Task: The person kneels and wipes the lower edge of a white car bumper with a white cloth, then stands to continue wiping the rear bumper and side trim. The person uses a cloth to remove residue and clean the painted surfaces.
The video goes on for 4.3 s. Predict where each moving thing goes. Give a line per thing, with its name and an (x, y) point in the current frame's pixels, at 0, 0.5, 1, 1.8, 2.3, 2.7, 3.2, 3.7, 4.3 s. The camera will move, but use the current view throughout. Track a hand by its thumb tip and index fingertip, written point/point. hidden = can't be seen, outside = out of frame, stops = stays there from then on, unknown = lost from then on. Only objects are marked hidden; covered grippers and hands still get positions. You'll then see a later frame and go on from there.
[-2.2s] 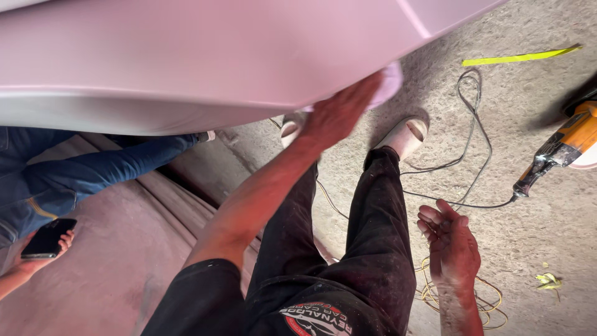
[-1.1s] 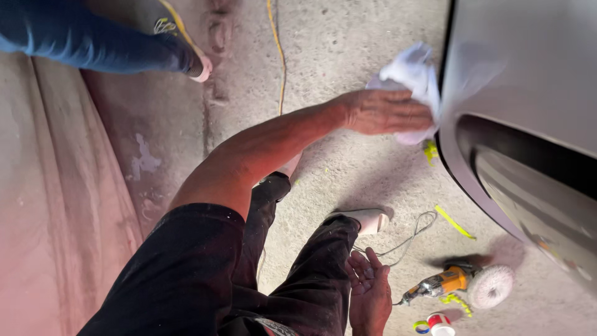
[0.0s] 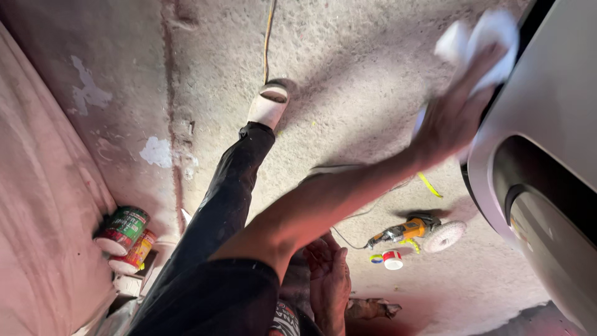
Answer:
white cloth: (480, 51) (456, 87) (455, 186) (438, 261) (360, 252) (396, 220) (537, 234) (521, 216) (454, 107)
left hand: (495, 89)/(509, 50) (454, 92)/(458, 65) (449, 138)/(453, 138) (429, 253)/(427, 247) (362, 265)/(365, 242) (392, 234)/(397, 219) (511, 235)/(517, 229) (509, 222)/(513, 213) (431, 120)/(448, 104)
right hand: (347, 252)/(325, 235) (372, 268)/(349, 250) (408, 289)/(387, 269) (377, 294)/(373, 277) (346, 269)/(346, 249) (348, 268)/(351, 251) (315, 253)/(315, 238) (317, 261)/(316, 243) (301, 253)/(298, 235)

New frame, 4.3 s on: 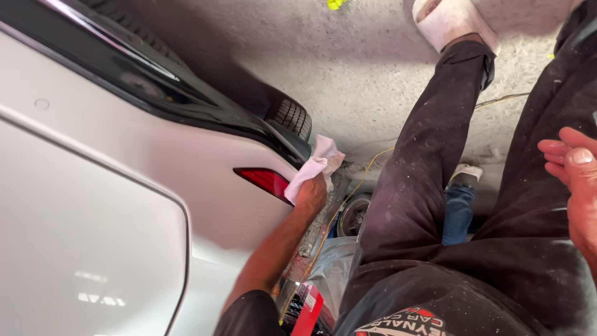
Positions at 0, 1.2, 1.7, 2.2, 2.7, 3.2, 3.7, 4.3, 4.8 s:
white cloth: (315, 166) (167, 37) (211, 91) (166, 75) (395, 147) (317, 125) (288, 132) (265, 116) (247, 110)
left hand: (324, 186)/(318, 174) (213, 65)/(193, 51) (227, 117)/(203, 94) (198, 94)/(169, 82) (392, 166)/(379, 149) (324, 184)/(302, 154) (305, 140)/(307, 129) (298, 143)/(308, 126) (285, 143)/(291, 123)

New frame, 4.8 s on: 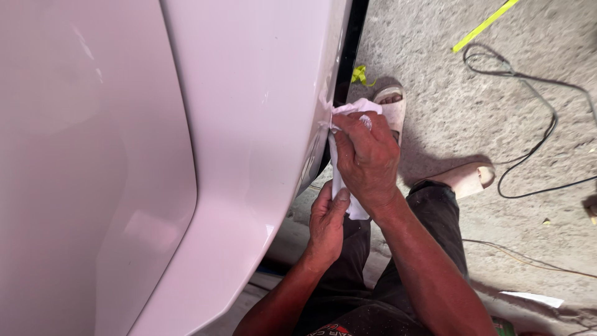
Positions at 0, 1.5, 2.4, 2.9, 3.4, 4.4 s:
white cloth: (350, 145) (441, 165) (430, 192) (364, 96) outside (351, 127)
left hand: (344, 191)/(352, 176) (439, 177)/(429, 169) (402, 304)/(412, 297) (370, 255)/(371, 246) (368, 252)/(369, 243) (362, 254)/(365, 246)
right hand: (339, 132)/(336, 120) (521, 104)/(515, 111) (438, 175)/(440, 166) (349, 136)/(348, 111) outside (349, 141)/(342, 132)

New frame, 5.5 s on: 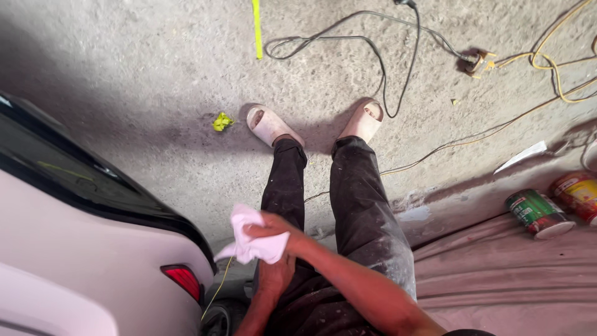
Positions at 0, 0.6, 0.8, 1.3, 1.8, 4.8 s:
white cloth: (254, 238) (357, 194) (384, 179) (351, 105) (326, 97) (386, 65)
left hand: (292, 251)/(287, 238) (333, 199)/(348, 192) (357, 186)/(363, 176) (344, 123)/(343, 110) (303, 116)/(308, 97) (396, 95)/(389, 76)
right hand: (249, 229)/(243, 227) (355, 222)/(350, 203) (376, 222)/(371, 204) (444, 115)/(438, 106) (448, 15)/(451, 11) unknown

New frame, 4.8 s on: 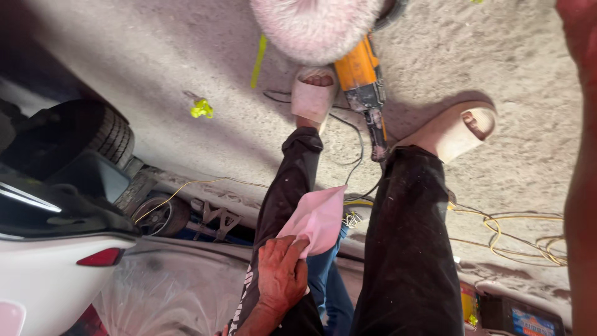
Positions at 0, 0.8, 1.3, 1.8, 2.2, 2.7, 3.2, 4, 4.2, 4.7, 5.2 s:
white cloth: (315, 222) (280, 226) (219, 274) (252, 270) (235, 269) (166, 237) (75, 210) (107, 207) (46, 204) outside outside
red and white tub: hidden hidden (448, 279) (462, 313) outside outside outside outside outside outside outside
left hand: (300, 258)/(305, 240) (274, 253)/(269, 233) (213, 276)/(216, 259) (256, 289)/(244, 256) (221, 273)/(239, 266) (155, 249)/(173, 239) (56, 205)/(67, 203) (92, 197)/(100, 204) (18, 189)/(25, 202) outside outside

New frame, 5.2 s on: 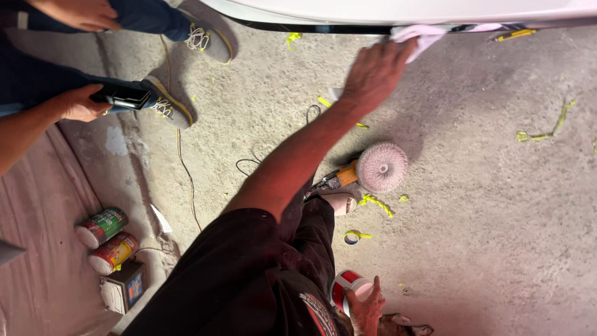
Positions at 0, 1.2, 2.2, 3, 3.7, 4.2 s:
white cloth: (417, 37) (318, 43) (270, 34) (318, 33) (292, 73) (236, 221)
red and white tub: (353, 292) (352, 279) (351, 274) (354, 274) (358, 275) (359, 280)
left hand: (401, 55)/(417, 26) (331, 50)/(312, 21) (292, 48)/(274, 16) (322, 57)/(337, 24) (295, 69)/(285, 41) (244, 215)/(240, 210)
right hand: (345, 291)/(381, 277) (344, 277)/(379, 261) (344, 275)/(377, 258) (347, 273)/(381, 257) (350, 279)/(384, 262) (349, 289)/(386, 268)

